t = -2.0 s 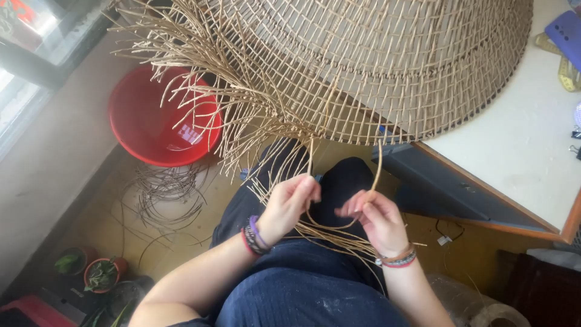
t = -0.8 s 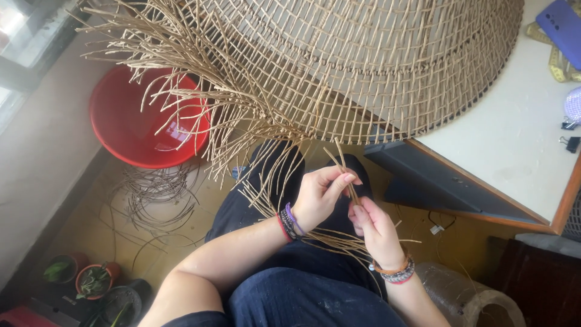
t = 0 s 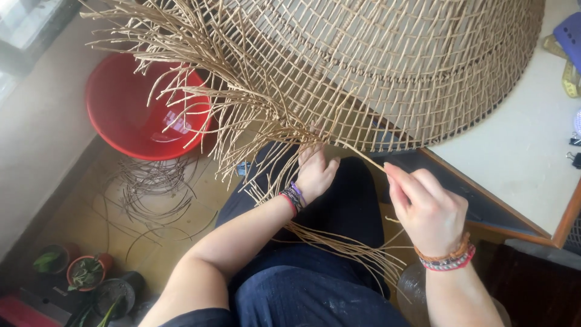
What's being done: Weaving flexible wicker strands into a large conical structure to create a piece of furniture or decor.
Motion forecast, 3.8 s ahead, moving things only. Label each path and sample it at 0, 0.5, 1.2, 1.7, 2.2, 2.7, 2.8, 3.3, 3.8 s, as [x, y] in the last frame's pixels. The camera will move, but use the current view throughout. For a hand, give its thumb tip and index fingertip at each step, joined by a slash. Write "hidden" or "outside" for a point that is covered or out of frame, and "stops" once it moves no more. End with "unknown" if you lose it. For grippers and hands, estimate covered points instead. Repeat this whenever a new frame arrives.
tan wicker strand: [379, 167] [364, 166] [331, 138] [334, 152] [340, 150] [326, 149] [327, 151] [328, 137] [320, 154]
left hand: [337, 162]/[327, 137] [337, 161]/[324, 139] [333, 162]/[325, 148] [328, 196]/[318, 211] [339, 138]/[334, 129] [331, 168]/[316, 161] [334, 173]/[320, 187] [315, 96]/[318, 120] [320, 177]/[319, 186]
right hand: [390, 176]/[385, 169] [376, 173]/[370, 169] [340, 143]/[338, 138] [337, 179]/[324, 174] [343, 159]/[345, 151] [332, 169]/[327, 162] [338, 166]/[342, 155] [331, 151]/[331, 162] [316, 200]/[311, 199]

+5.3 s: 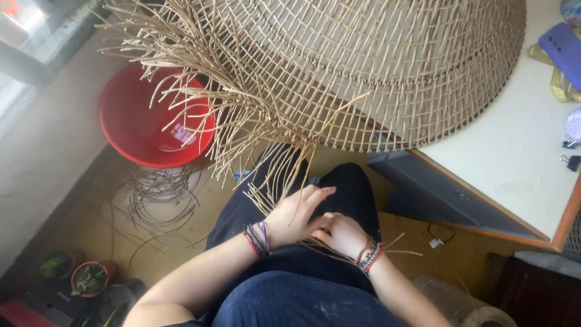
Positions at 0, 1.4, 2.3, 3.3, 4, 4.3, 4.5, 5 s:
tan wicker strand: hidden [371, 238] [351, 205] [362, 190] [324, 174] [320, 163] [320, 172] [318, 170]
left hand: [330, 223]/[333, 189] [328, 180]/[335, 195] [342, 180]/[353, 184] [302, 176]/[299, 156] [319, 174]/[310, 156] [314, 167]/[319, 183] [316, 194]/[322, 204] [313, 173]/[311, 172]
right hand: [315, 234]/[317, 231] [410, 192]/[398, 201] [361, 219]/[354, 210] [374, 206]/[369, 191] [331, 180]/[336, 177] [312, 173]/[327, 159] [316, 195]/[314, 197] [323, 176]/[325, 172]

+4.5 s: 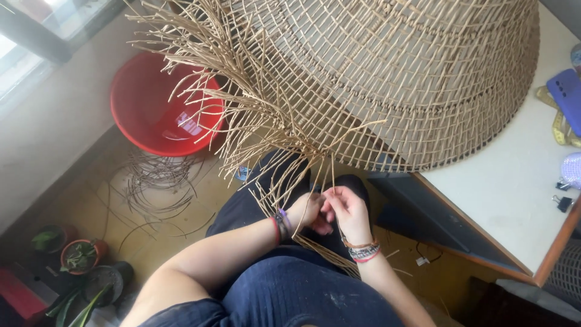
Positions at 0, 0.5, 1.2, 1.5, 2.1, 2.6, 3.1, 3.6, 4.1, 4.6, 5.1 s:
tan wicker strand: [332, 173] [337, 169] [332, 170] [330, 159] [330, 170] [321, 164] hidden hidden hidden hidden hidden
tan wicker strand: hidden hidden hidden hidden hidden hidden hidden [327, 217] [372, 235] [404, 202] [361, 229]
left hand: [324, 194]/[329, 204] [333, 170]/[331, 169] [323, 158]/[326, 173] [319, 126]/[327, 142] [324, 155]/[326, 173] [313, 170]/[313, 191] [293, 148]/[331, 152] [320, 219]/[315, 219] [320, 206]/[320, 203] [334, 177]/[341, 180] [347, 170]/[353, 162]
right hand: [329, 193]/[326, 196] [338, 176]/[341, 172] [336, 177]/[337, 175] [331, 173]/[334, 183] [332, 189]/[333, 192] [342, 150]/[345, 126] [336, 197]/[341, 190] [335, 222]/[334, 220] [393, 256]/[385, 251] [457, 203]/[456, 201] [377, 199]/[367, 217]

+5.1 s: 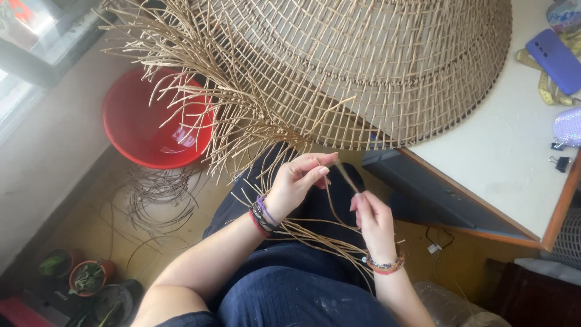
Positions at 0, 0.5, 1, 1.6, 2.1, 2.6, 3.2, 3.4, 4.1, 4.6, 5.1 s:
tan wicker strand: [347, 224] [333, 195] [360, 183] [335, 172] [324, 161] [326, 151] [311, 151] [323, 156] [328, 162] [333, 168] [325, 155]
left hand: [326, 166]/[333, 158] [323, 158]/[332, 158] [311, 162]/[321, 156] [316, 161]/[315, 152] [321, 160]/[308, 151] [310, 165]/[315, 174] [305, 172]/[312, 185] [306, 175]/[311, 187] [329, 177]/[325, 178] [339, 170]/[331, 159] [310, 137]/[314, 150]
right hand: [362, 193]/[354, 212] [337, 208]/[333, 212] [372, 197]/[368, 199] [351, 179]/[352, 169] [346, 168]/[350, 160] [350, 161]/[346, 150] [321, 148]/[325, 145] [335, 171]/[340, 170] [326, 196]/[327, 192] [335, 179]/[329, 177] [332, 170]/[333, 178]

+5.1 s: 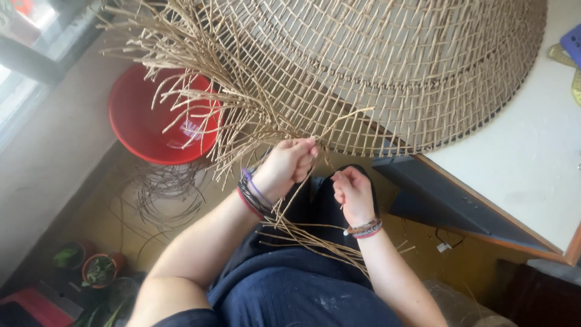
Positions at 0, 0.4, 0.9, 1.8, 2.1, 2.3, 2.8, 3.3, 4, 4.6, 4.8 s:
tan wicker strand: [326, 159] [323, 149] [323, 174] [324, 176] [324, 176] [324, 176] [324, 176] hidden hidden hidden hidden
tan wicker strand: hidden hidden hidden [361, 222] [371, 248] [386, 223] [381, 242] [349, 227] [357, 208] [406, 190] [376, 176]
left hand: [312, 138]/[316, 152] [311, 118]/[317, 135] [311, 180]/[327, 190] [324, 217]/[327, 216] [307, 215]/[309, 208] [310, 212]/[312, 210] [332, 218]/[335, 217] [333, 172]/[342, 168] [340, 162]/[347, 164] [345, 177]/[336, 151] [338, 179]/[328, 149]
right hand: [336, 171]/[337, 180] [330, 160]/[332, 171] [322, 205]/[316, 211] [381, 229]/[375, 214] [405, 276]/[396, 275] [431, 244]/[428, 239] [438, 196]/[432, 197] [365, 211]/[350, 220] [361, 220]/[352, 230] [413, 200]/[405, 185] [390, 189]/[384, 180]

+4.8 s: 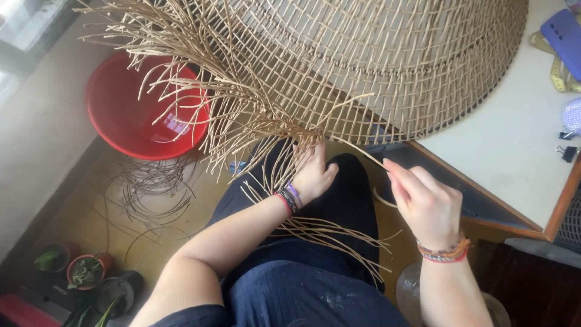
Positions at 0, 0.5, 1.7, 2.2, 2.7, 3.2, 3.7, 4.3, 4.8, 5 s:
tan wicker strand: [378, 163] [328, 138] [332, 149] [332, 148] [330, 160] [312, 154] [303, 147] hidden hidden hidden
tan wicker strand: hidden hidden hidden hidden hidden hidden hidden hidden [365, 205] [392, 191]
left hand: [334, 167]/[323, 138] [331, 147]/[330, 148] [336, 167]/[325, 155] [319, 116]/[330, 131] [316, 129]/[327, 149] [305, 165]/[309, 185] [283, 131]/[290, 147] [333, 205]/[328, 197] [312, 186]/[313, 184] [308, 177]/[307, 176]
right hand: [392, 174]/[385, 166] [332, 144]/[332, 123] [337, 161]/[330, 158] [333, 157]/[336, 167] [331, 177]/[333, 178] [339, 115]/[344, 88] [339, 126]/[347, 95] [330, 209]/[330, 206] [394, 223]/[382, 227] [449, 199]/[434, 200]

